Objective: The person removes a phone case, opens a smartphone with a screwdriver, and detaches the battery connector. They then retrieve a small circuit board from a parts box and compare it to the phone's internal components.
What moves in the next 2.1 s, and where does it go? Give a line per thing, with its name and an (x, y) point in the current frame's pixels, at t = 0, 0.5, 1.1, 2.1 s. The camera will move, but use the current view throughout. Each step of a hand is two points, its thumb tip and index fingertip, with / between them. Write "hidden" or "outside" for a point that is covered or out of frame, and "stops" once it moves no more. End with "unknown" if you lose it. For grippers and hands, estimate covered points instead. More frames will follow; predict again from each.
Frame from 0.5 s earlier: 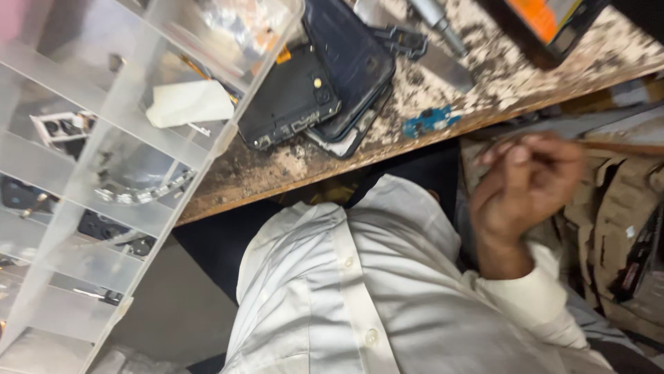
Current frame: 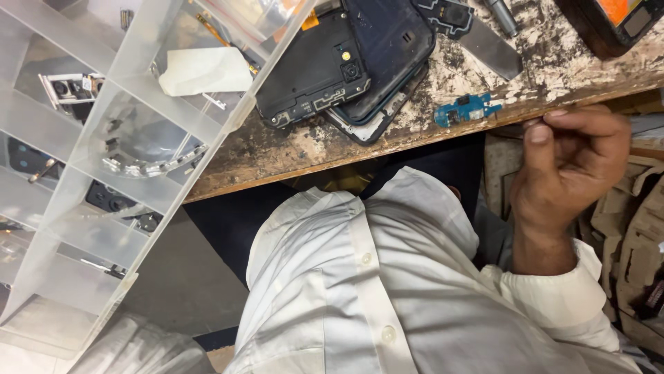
clear plastic compartment parts box: hidden (92, 76) outside outside
right hand: (539, 124)/(563, 127) (555, 130)/(565, 124) outside outside

